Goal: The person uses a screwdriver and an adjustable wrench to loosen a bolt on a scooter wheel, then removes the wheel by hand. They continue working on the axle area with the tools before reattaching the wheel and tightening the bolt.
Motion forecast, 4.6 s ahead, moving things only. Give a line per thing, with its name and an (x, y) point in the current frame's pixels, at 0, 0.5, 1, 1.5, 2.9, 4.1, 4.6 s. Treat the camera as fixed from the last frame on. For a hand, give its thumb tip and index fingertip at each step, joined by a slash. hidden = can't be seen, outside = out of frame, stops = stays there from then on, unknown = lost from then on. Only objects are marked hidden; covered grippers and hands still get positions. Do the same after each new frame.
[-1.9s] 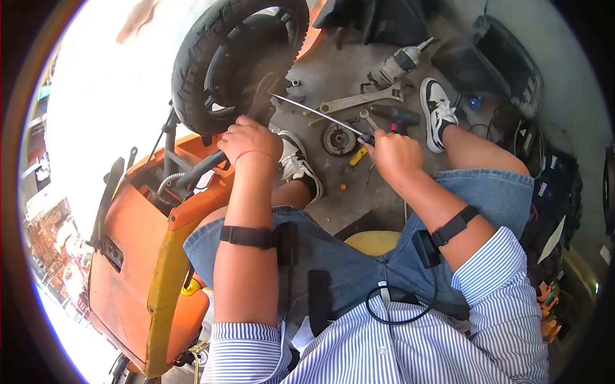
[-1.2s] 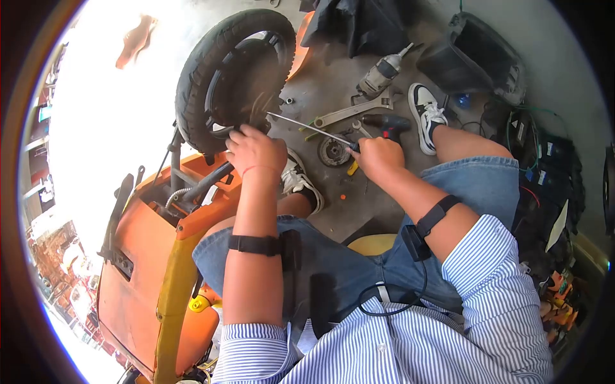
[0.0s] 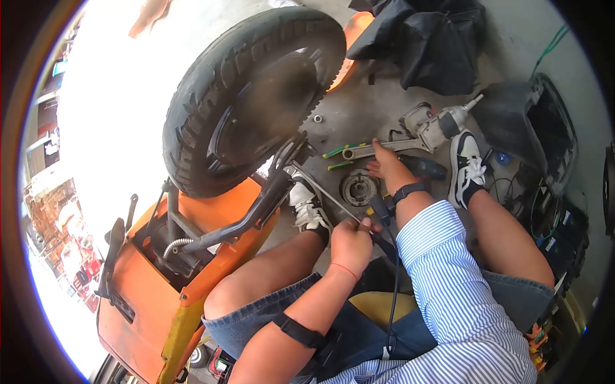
large silver adjustable wrench: (386, 147) (402, 171) (448, 311) (412, 341) (398, 348) (418, 346) (429, 342)
left hand: (364, 219)/(367, 227) (370, 217)/(375, 222) (372, 217)/(378, 219) (369, 213)/(376, 210) (371, 214)/(375, 217) stops
right hand: (370, 140)/(371, 154) (406, 157)/(403, 156) (456, 300)/(443, 296) (414, 330)/(408, 325) (399, 333)/(396, 326) (415, 326)/(418, 325) (429, 326)/(435, 327)

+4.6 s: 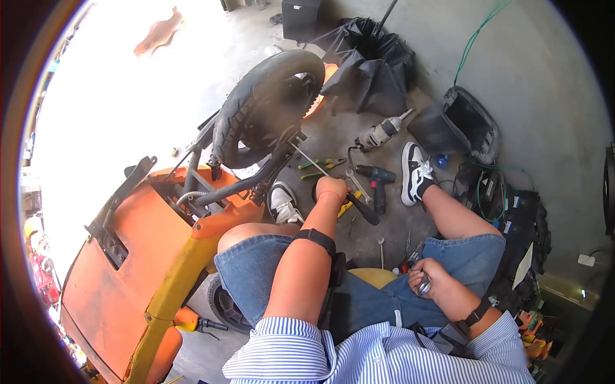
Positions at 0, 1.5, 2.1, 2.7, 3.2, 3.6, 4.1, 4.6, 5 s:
large silver adjustable wrench: (419, 269) (405, 247) (403, 257) (421, 263) (408, 257) (409, 240) (416, 231) (413, 228) (415, 232)
right hand: (413, 268)/(419, 268) (402, 252)/(405, 253) (399, 254)/(399, 256) (415, 253)/(419, 256) (404, 253)/(401, 257) (405, 242)/(406, 245) (412, 233)/(410, 237) (409, 231)/(411, 234) (414, 234)/(410, 238)

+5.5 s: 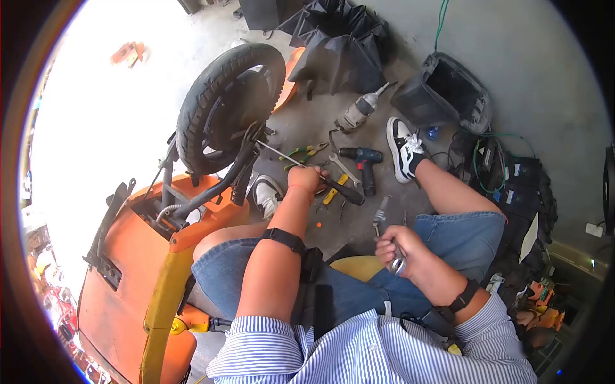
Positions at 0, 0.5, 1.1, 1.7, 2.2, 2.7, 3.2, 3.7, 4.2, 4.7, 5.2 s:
long black-handled screwdriver: (310, 171) (311, 169) (310, 168) (310, 166) (311, 163) (314, 160) (316, 157) (314, 155) (315, 157) (313, 157) (310, 158)
large silver adjustable wrench: (389, 240) (411, 257) (400, 257) (386, 254) (412, 255) (390, 246) (381, 249) (361, 242) (380, 254) (407, 250) (384, 251)
left hand: (316, 168)/(318, 168) (317, 168)/(319, 169) (316, 167)/(316, 167) (324, 168)/(324, 172) (325, 164)/(325, 166) (322, 166)/(324, 168) (332, 158)/(328, 163) (324, 160)/(328, 160) (331, 161)/(327, 165) (327, 165)/(326, 167) (322, 167)/(321, 169)
right hand: (383, 237)/(381, 238) (407, 243)/(410, 245) (400, 244)/(403, 246) (387, 239)/(385, 241) (414, 242)/(414, 244) (402, 240)/(397, 241) (398, 247)/(390, 249) (375, 231)/(372, 234) (387, 237)/(384, 240) (414, 239)/(418, 242) (401, 242)/(398, 245)

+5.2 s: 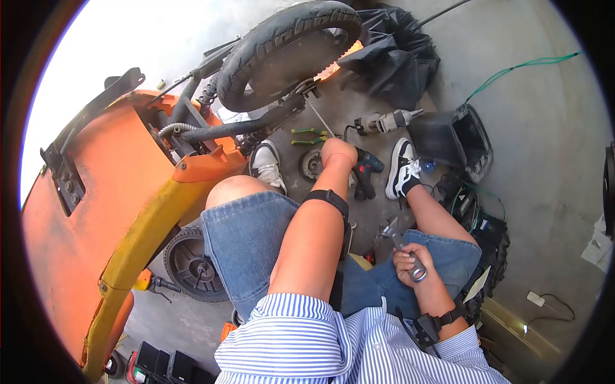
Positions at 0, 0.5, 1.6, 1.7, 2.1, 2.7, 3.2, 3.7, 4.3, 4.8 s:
long black-handled screwdriver: (338, 142) (338, 146) (341, 147) (342, 149) (345, 141) (338, 148) (339, 147) (337, 147) (340, 149) (345, 153)
large silver adjustable wrench: (404, 251) (399, 225) (363, 202) stops
left hand: (348, 155)/(344, 157) (349, 150)/(342, 152) (345, 143)/(349, 149) (345, 142)/(348, 149) (344, 135)/(329, 140) (281, 124)/(268, 114) stops
right hand: (405, 248)/(402, 251) (405, 229)/(403, 231) (380, 163)/(370, 165) (362, 178)/(352, 180) (365, 184)/(355, 186) (359, 186)/(353, 189) (358, 176)/(358, 180) (362, 180)/(360, 177) (359, 186)/(352, 187) (360, 188)/(355, 191)

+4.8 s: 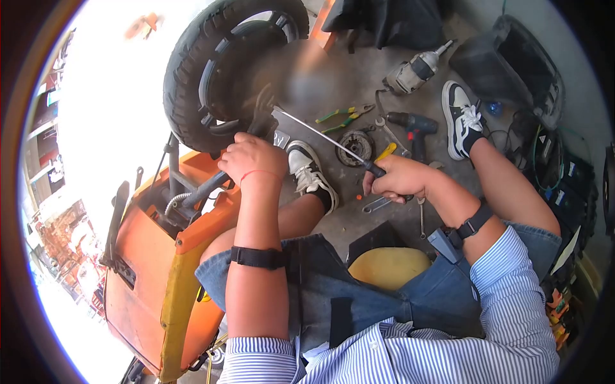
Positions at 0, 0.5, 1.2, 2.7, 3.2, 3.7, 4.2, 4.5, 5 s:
left hand: (260, 148)/(242, 147) (259, 147)/(243, 147) (266, 148)/(243, 145) (274, 143)/(258, 151) (271, 143)/(261, 148) stops
right hand: (375, 191)/(372, 193) (370, 187)/(365, 185) (377, 172)/(358, 165) (370, 165)/(368, 164) (352, 157)/(352, 161) (349, 159)/(352, 166) (346, 153)/(350, 157) stops

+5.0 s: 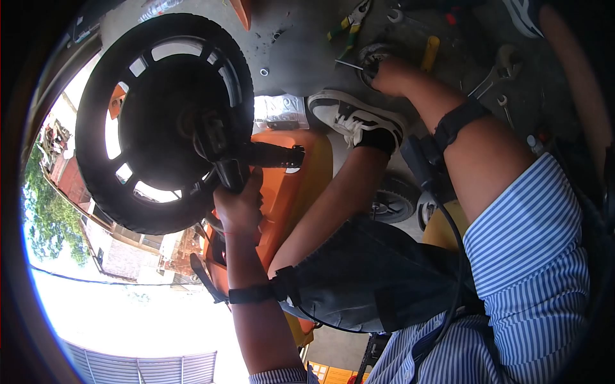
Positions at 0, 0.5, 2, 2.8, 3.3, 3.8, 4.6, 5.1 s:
long black-handled screwdriver: (375, 74) (374, 73) (343, 23) hidden (123, 97) (190, 45) (184, 10) outside
left hand: (257, 168)/(253, 175) (258, 171)/(254, 177) (256, 173)/(252, 175) (250, 175)/(235, 162) (254, 177)/(243, 169) (252, 176)/(240, 167) (252, 178)/(243, 168) (260, 178)/(253, 179)
right hand: (374, 83)/(383, 80) (374, 81)/(383, 78) (355, 52)/(366, 50) unknown

